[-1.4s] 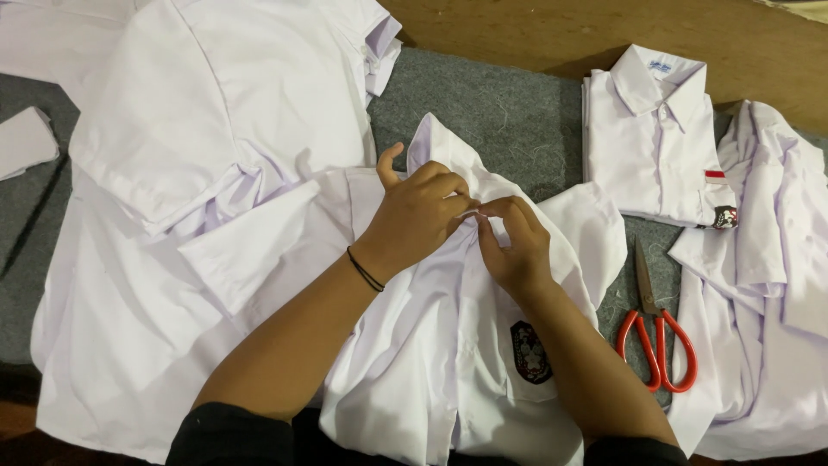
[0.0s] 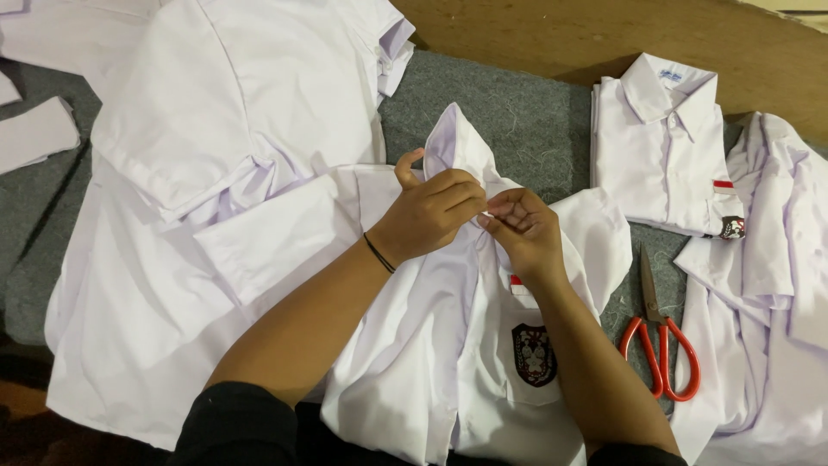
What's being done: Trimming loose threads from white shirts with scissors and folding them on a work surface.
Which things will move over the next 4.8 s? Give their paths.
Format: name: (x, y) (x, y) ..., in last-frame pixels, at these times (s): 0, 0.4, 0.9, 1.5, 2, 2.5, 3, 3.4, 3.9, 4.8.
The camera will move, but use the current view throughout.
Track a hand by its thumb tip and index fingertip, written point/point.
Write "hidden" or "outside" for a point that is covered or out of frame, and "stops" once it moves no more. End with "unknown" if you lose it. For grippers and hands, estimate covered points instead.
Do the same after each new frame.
white uniform shirt with crest: (466, 304) (466, 303) (465, 303) (467, 305) (464, 304) (461, 305) (467, 273) (463, 250) (458, 265) (470, 262)
left hand: (479, 192)/(483, 204) (474, 190)/(479, 199) (469, 203)/(476, 216) (469, 199)/(476, 218) (464, 191)/(471, 200) (452, 189)/(421, 125) (426, 120)/(417, 131) (389, 88)/(420, 62) (457, 215)/(456, 195) (462, 200)/(464, 197)
right hand: (481, 215)/(492, 204) (476, 217)/(485, 210) (471, 224)/(481, 227) (476, 226)/(480, 229) (476, 217)/(476, 228) (490, 206)/(515, 182) (576, 152)/(599, 179) (569, 115)/(586, 118) (467, 212)/(480, 208) (486, 209)/(484, 211)

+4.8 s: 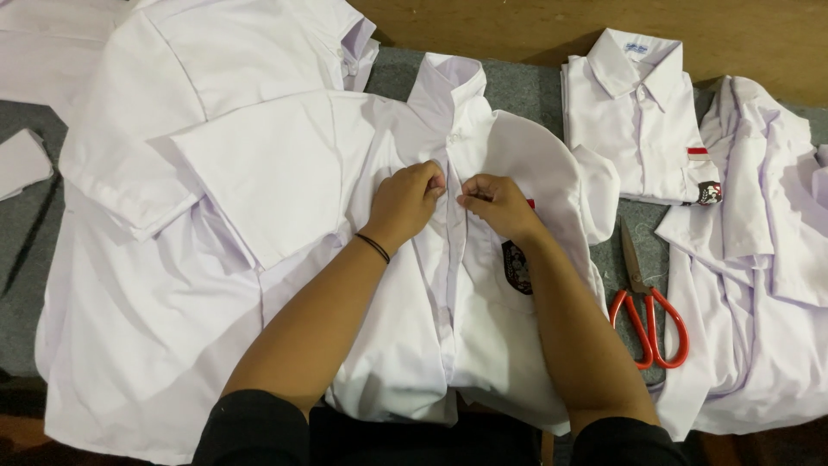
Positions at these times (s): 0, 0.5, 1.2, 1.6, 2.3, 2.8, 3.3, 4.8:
left hand: (438, 192)/(440, 189) (445, 195)/(448, 189) (444, 194)/(446, 186) (444, 192)/(448, 186) (444, 195)/(448, 187) (443, 195)/(448, 187) (446, 195)/(447, 185) (444, 201)/(463, 184)
right hand: (463, 199)/(462, 201) (461, 191)/(461, 195) (453, 200)/(459, 194) (444, 197)/(456, 190) (447, 205)/(454, 197) (447, 200)/(454, 195) (454, 195)/(457, 192) (455, 201)/(456, 206)

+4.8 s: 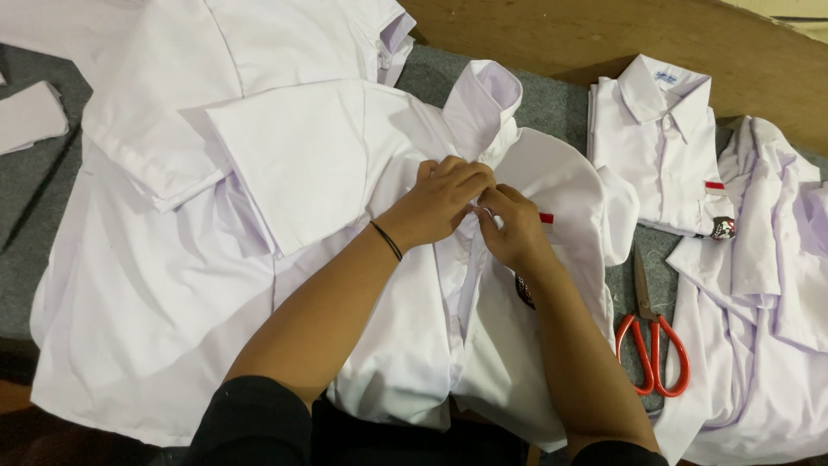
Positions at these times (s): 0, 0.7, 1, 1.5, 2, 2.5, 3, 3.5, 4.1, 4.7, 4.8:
white uniform shirt with crest: (468, 261) (469, 262) (468, 259) (469, 259) (470, 259) (465, 255) (481, 213) (460, 236) (469, 229) stops
left hand: (468, 207)/(489, 191) (470, 204)/(469, 201) (473, 201)/(467, 208) (473, 196)/(473, 205) (467, 194)/(467, 194) (396, 144)/(388, 85) (411, 49)/outside (460, 206)/(455, 182) (458, 217)/(463, 189) (445, 252)/(433, 245) (445, 254)/(434, 245)
right hand: (479, 208)/(480, 212) (485, 209)/(488, 207) (489, 206)/(490, 207) (486, 199)/(484, 200) (484, 199)/(487, 196) (538, 175)/(562, 138) (603, 91)/(618, 78) (467, 206)/(482, 197) (488, 210)/(485, 201) (476, 234)/(483, 240) (470, 249)/(479, 254)

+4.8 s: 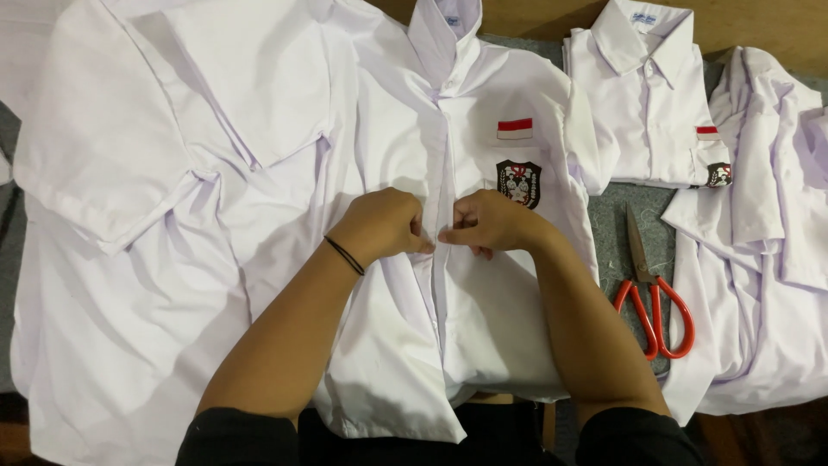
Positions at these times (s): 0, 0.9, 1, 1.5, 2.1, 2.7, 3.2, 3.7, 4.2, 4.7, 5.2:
left hand: (425, 249)/(413, 241) (431, 243)/(429, 241) (436, 242)/(433, 240) (440, 238)/(441, 231) (434, 238)/(436, 231) (442, 234)/(435, 214) (444, 232)/(436, 211) (444, 232)/(437, 213) (447, 223)/(459, 198) (452, 227)/(436, 226) (450, 226)/(446, 228)
right hand: (450, 240)/(461, 243) (450, 250)/(455, 249) (450, 249)/(454, 248) (450, 227)/(457, 225) (449, 243)/(451, 237) (455, 227)/(453, 222) (453, 233)/(454, 225) (449, 236)/(455, 228) (456, 234)/(460, 225) (461, 230)/(458, 220) (468, 227)/(463, 224)

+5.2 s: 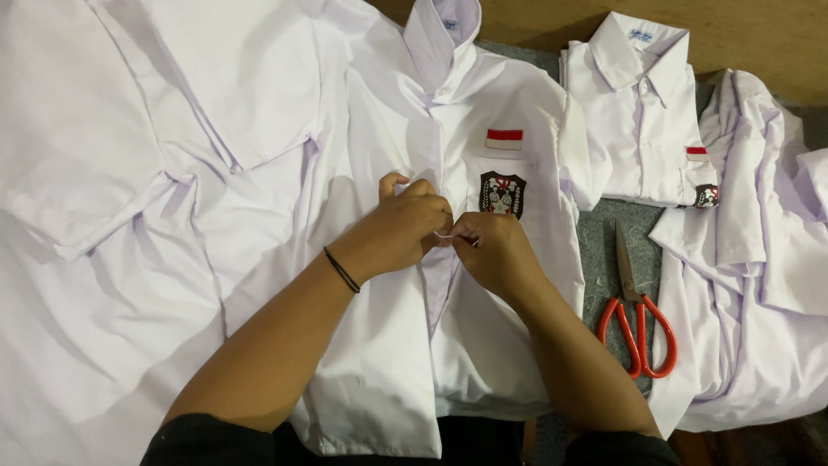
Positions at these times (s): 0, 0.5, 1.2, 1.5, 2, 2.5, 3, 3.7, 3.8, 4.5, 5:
white uniform shirt with crest: (442, 223) (438, 219) (440, 226) (444, 225) (444, 224) (438, 234) (440, 222) (434, 236) stops
red-handled scissors: (630, 299) (630, 299) (634, 305) (631, 302) (682, 299) (692, 246) (645, 264) (644, 306) (646, 307) (639, 302) (639, 302)
left hand: (440, 238)/(436, 239) (435, 239)/(434, 238) (468, 159)/(468, 148) (468, 162)/(462, 174) (460, 119)/(457, 140) (478, 225)/(483, 212) (436, 116)/(434, 122) (419, 237)/(402, 244) (409, 240)/(393, 249) (393, 242)/(406, 209) (391, 276)/(389, 220)
right hand: (459, 240)/(453, 237) (462, 238)/(455, 239) (627, 332)/(648, 335) (624, 337)/(651, 328) (665, 326)/(682, 314) (712, 262)/(656, 246) (638, 283)/(650, 280) (638, 325)/(661, 314) (632, 327)/(650, 307) (457, 248)/(457, 247) (448, 205)/(426, 187)

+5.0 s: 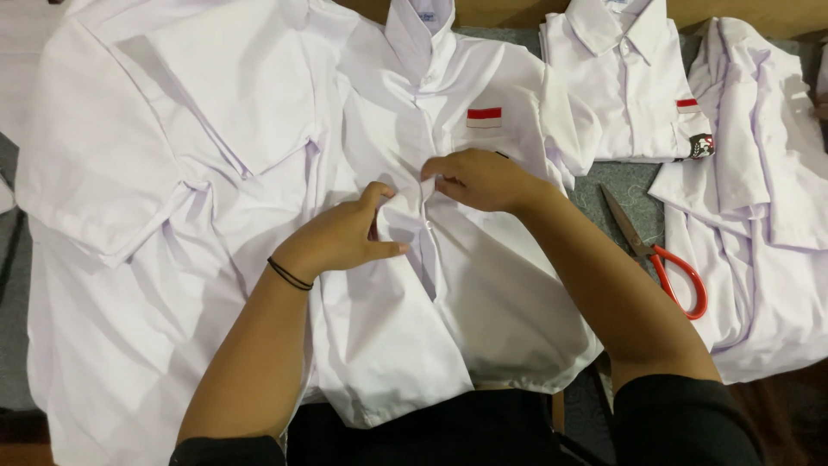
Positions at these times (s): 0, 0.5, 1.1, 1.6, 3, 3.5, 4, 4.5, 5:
white uniform shirt with crest: (427, 214) (438, 199) (429, 205) (436, 202) (433, 203) (436, 201) stops
left hand: (395, 251)/(388, 201) (371, 207)/(395, 170) (402, 223)/(410, 196) (418, 230)/(411, 224) (427, 222)/(423, 218) (428, 217)/(432, 214) (423, 212)/(426, 212) (434, 217)/(435, 212) (433, 219)/(430, 219)
right hand: (441, 181)/(420, 168) (480, 82)/(478, 83) (436, 225)/(443, 222) (445, 229)/(447, 215) (444, 219)/(443, 169) (444, 218)/(441, 176) (445, 219)/(443, 184) (444, 219)/(441, 184) (445, 219)/(439, 198)

